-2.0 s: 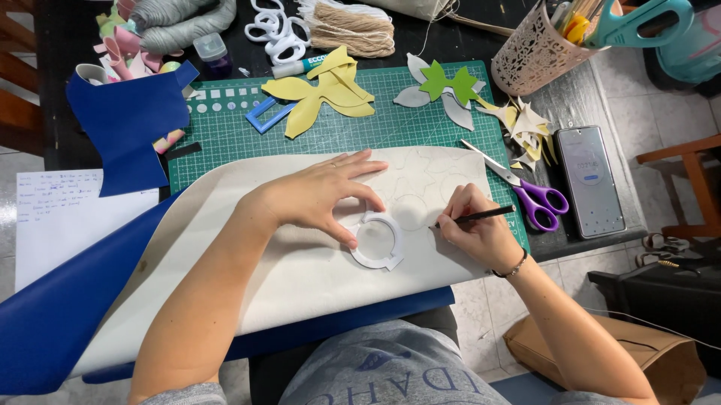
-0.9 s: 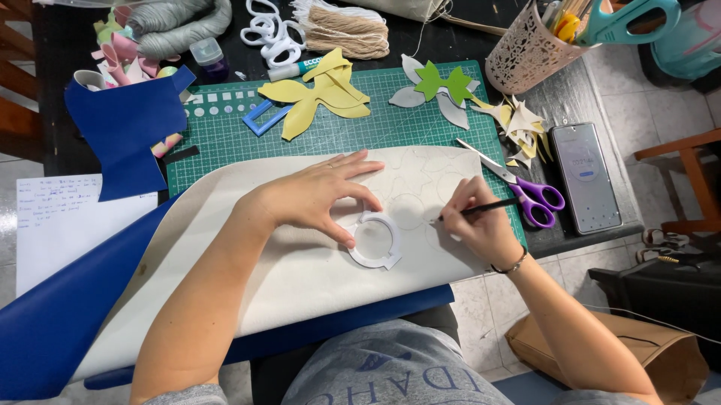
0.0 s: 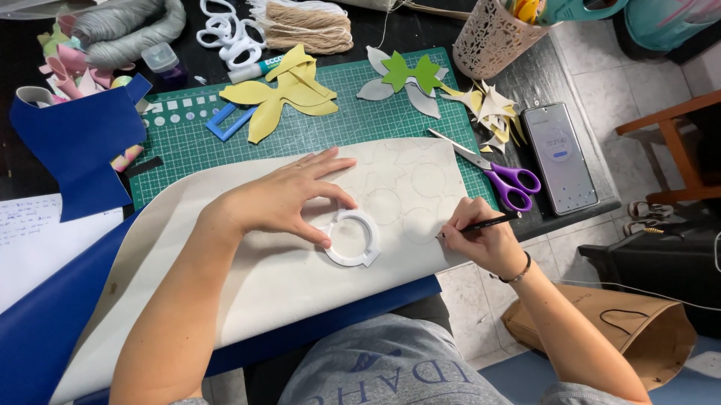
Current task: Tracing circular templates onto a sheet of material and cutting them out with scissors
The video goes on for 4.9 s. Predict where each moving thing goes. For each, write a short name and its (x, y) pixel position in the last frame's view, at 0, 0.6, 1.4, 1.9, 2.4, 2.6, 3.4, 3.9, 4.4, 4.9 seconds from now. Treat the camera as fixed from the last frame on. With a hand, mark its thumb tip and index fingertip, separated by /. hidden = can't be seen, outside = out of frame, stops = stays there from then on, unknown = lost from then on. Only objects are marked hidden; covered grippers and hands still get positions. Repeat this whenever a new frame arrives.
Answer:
black pencil: (481, 225) (483, 222) (403, 224) (438, 119) (395, 55) (392, 57) (384, 21) stops
white plastic ring template: (350, 237) (350, 237) (365, 221) (390, 95) (384, 74) (383, 71) (389, 75) stops
purple-handled scissors: (492, 169) (492, 169) (492, 169) (492, 169) (492, 169) (492, 169) (492, 169) (490, 164) (574, 225) (565, 217)
left hand: (329, 253)/(350, 208) (322, 255)/(351, 207) (341, 247)/(347, 196) (342, 189)/(308, 97) (332, 177)/(327, 126) (329, 177)/(333, 130) (419, 189)/(388, 128) (451, 158)/(430, 152) (453, 153)/(440, 150) (453, 155)/(447, 147)
right hand: (441, 228)/(459, 227) (446, 224)/(461, 223) (361, 252)/(362, 190) (405, 137)/(417, 79) (412, 61)/(411, 46) (408, 73)/(403, 52) (454, 250)/(440, 228) (514, 193)/(506, 156) (583, 264)/(575, 227) (584, 253)/(562, 214)

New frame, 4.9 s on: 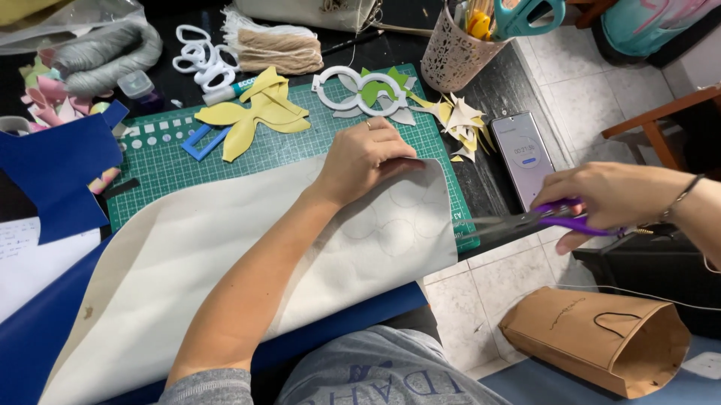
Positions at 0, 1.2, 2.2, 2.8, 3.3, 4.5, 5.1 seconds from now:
purple-handled scissors: (533, 222) (480, 227) (466, 237) (457, 256) (454, 258) (426, 274) (410, 268)
large blue sheet with white backing: (223, 280) (228, 284) (223, 284) (214, 288) (211, 289) (204, 290) (195, 290)
left hand: (420, 166)/(414, 159) (419, 162)/(413, 154) (419, 162)/(411, 153) (417, 159)/(411, 151) (417, 159)/(412, 150) (418, 151)/(407, 149) (424, 154)/(414, 150)
right hand: (555, 257)/(535, 219) (507, 260)/(488, 226) (490, 268)/(478, 232) (477, 297)/(474, 261) (470, 297)/(469, 261) (435, 317)/(453, 289) (419, 312)/(437, 286)

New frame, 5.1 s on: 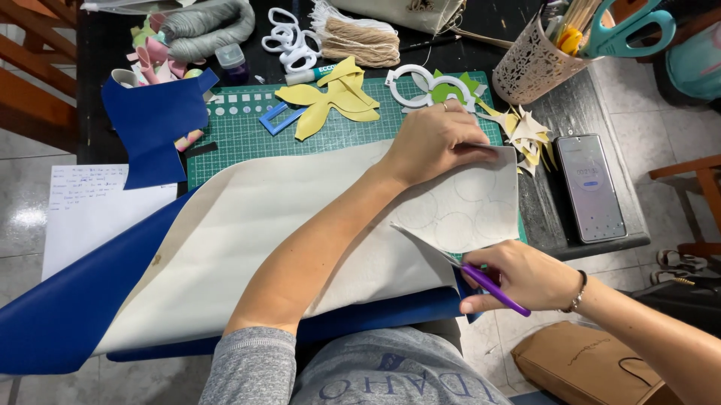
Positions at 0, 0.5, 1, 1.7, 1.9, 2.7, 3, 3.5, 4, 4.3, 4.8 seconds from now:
purple-handled scissors: (460, 266) (447, 263) (435, 267) (418, 263) (417, 255) (408, 234) (397, 237) (379, 231) (375, 215) (373, 204) (389, 204)
large blue sheet with white backing: (266, 249) (263, 250) (259, 249) (248, 252) (246, 250) (244, 252) (242, 253) (238, 255) (236, 255) (236, 254) (262, 371)
small white-backed piece with traced shapes: hidden hidden hidden hidden hidden hidden hidden (415, 175) (414, 169) (416, 162) (447, 152)
left hand: (495, 156)/(484, 151) (492, 147)/(480, 146) (457, 156)/(437, 145) (409, 162)/(402, 152) (410, 161)/(406, 154) (415, 161)/(417, 151) (416, 156)/(419, 147) (414, 149)/(417, 138) (412, 148)/(418, 138) (413, 146)/(418, 133) (459, 157)/(464, 145)
right hand: (460, 311)/(480, 289) (442, 301)/(468, 288) (422, 302)/(451, 301) (402, 299)/(431, 299) (401, 290)/(431, 288) (396, 270)/(419, 265) (380, 270)/(401, 273) (357, 258)/(373, 267) (349, 239)/(371, 246) (347, 227)/(369, 237) (362, 226)/(387, 231)

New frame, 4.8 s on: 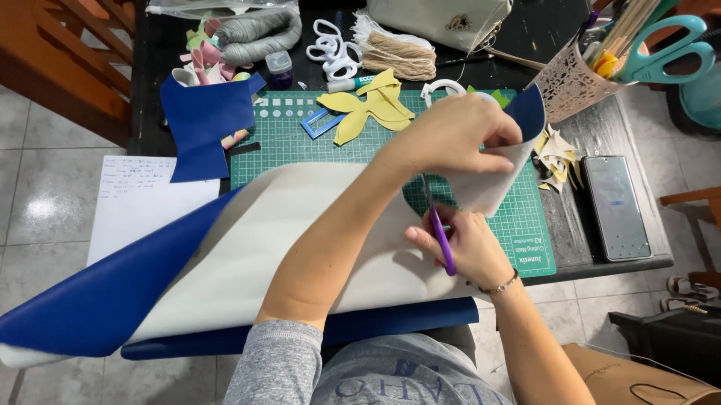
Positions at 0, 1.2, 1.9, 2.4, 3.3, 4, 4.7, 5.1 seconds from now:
purple-handled scissors: (434, 210) (496, 263) (485, 200) (495, 195) (476, 195) (418, 278) (422, 271) (423, 273)
small white-backed piece with traced shapes: (498, 163) (396, 229) (392, 260) (387, 191) (368, 199) (339, 178) (343, 206) (345, 195)
left hand: (510, 168)/(515, 157) (360, 239)/(357, 237) (348, 248)/(363, 227) (338, 257)/(370, 191) (401, 244)/(417, 216) (398, 228)/(393, 202) (412, 235)/(396, 303) (414, 234)/(399, 305)
right hand: (407, 229)/(429, 236) (474, 296)/(495, 285) (448, 230)/(452, 228) (441, 212)/(466, 215) (430, 219)/(435, 213) (410, 327)/(396, 308) (410, 319)/(397, 300) (413, 322)/(398, 303)

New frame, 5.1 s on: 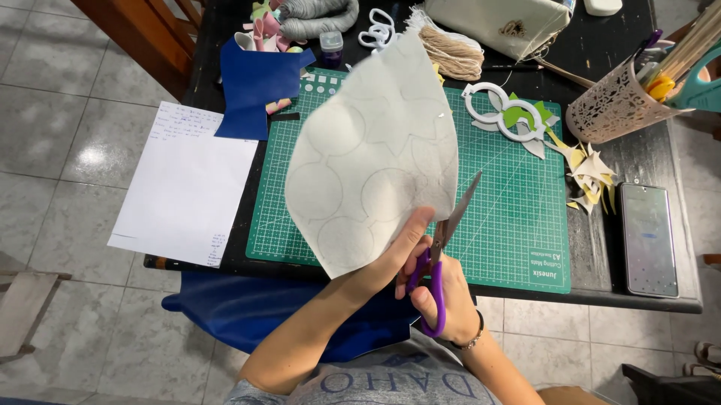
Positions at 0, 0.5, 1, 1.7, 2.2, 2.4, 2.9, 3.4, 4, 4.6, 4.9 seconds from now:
purple-handled scissors: (436, 251) (439, 255) (445, 263) (454, 267) (458, 265) (460, 265) (463, 267) (467, 268) (477, 261) (470, 253) (473, 252)
small white-backed piece with traced shapes: (375, 160) (375, 172) (375, 176) (381, 177) (388, 174) (391, 175) (393, 175) (398, 174) (423, 147) (432, 153) (435, 158)
left hand: (434, 207)/(407, 274) (435, 212)/(423, 275) (431, 220)/(431, 219) (427, 235)/(414, 189) (428, 243)/(416, 195) (424, 243)/(411, 184) (422, 248)/(416, 197) (347, 192)/(409, 185) (407, 192)/(403, 151) (446, 208)/(431, 192) (448, 219)/(432, 200)
right hand: (417, 291)/(405, 278) (420, 297)/(409, 283) (426, 304)/(427, 295) (444, 312)/(440, 303) (454, 316)/(450, 300) (455, 316)/(457, 300) (455, 317)/(462, 301) (460, 322)/(466, 303) (461, 304)/(468, 294) (438, 282)/(450, 285) (436, 282)/(443, 278)

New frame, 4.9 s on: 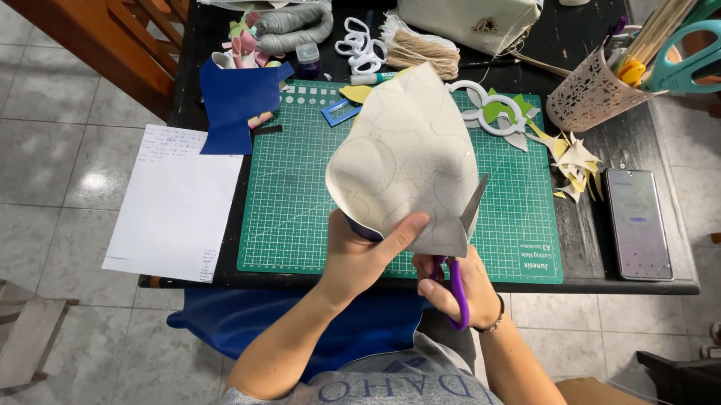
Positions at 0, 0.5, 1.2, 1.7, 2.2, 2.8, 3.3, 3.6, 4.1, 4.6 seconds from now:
purple-handled scissors: (454, 250) (453, 250) (448, 249) (459, 244) (457, 244) (462, 244) (464, 248) (466, 257) stops
small white-backed piece with traced shapes: (406, 161) (404, 160) (395, 175) (408, 184) (405, 185) (412, 191) (412, 191) (412, 192) (417, 199) (414, 199)
left hand: (423, 220)/(407, 202) (421, 223)/(395, 193) (398, 214)/(399, 158) (426, 216)/(390, 174) (421, 215)/(387, 178) (419, 219)/(391, 180) (417, 218)/(391, 169) (414, 221)/(391, 162) (418, 229)/(400, 174) (412, 225)/(402, 158)
right hand: (419, 282)/(427, 277) (417, 279)/(425, 281) (418, 278)/(427, 281) (429, 293)/(414, 285) (431, 289)/(405, 274) (439, 288)/(424, 292) (442, 291)/(439, 309) (447, 298)/(448, 305) (458, 296)/(450, 311) (454, 299)/(461, 304)

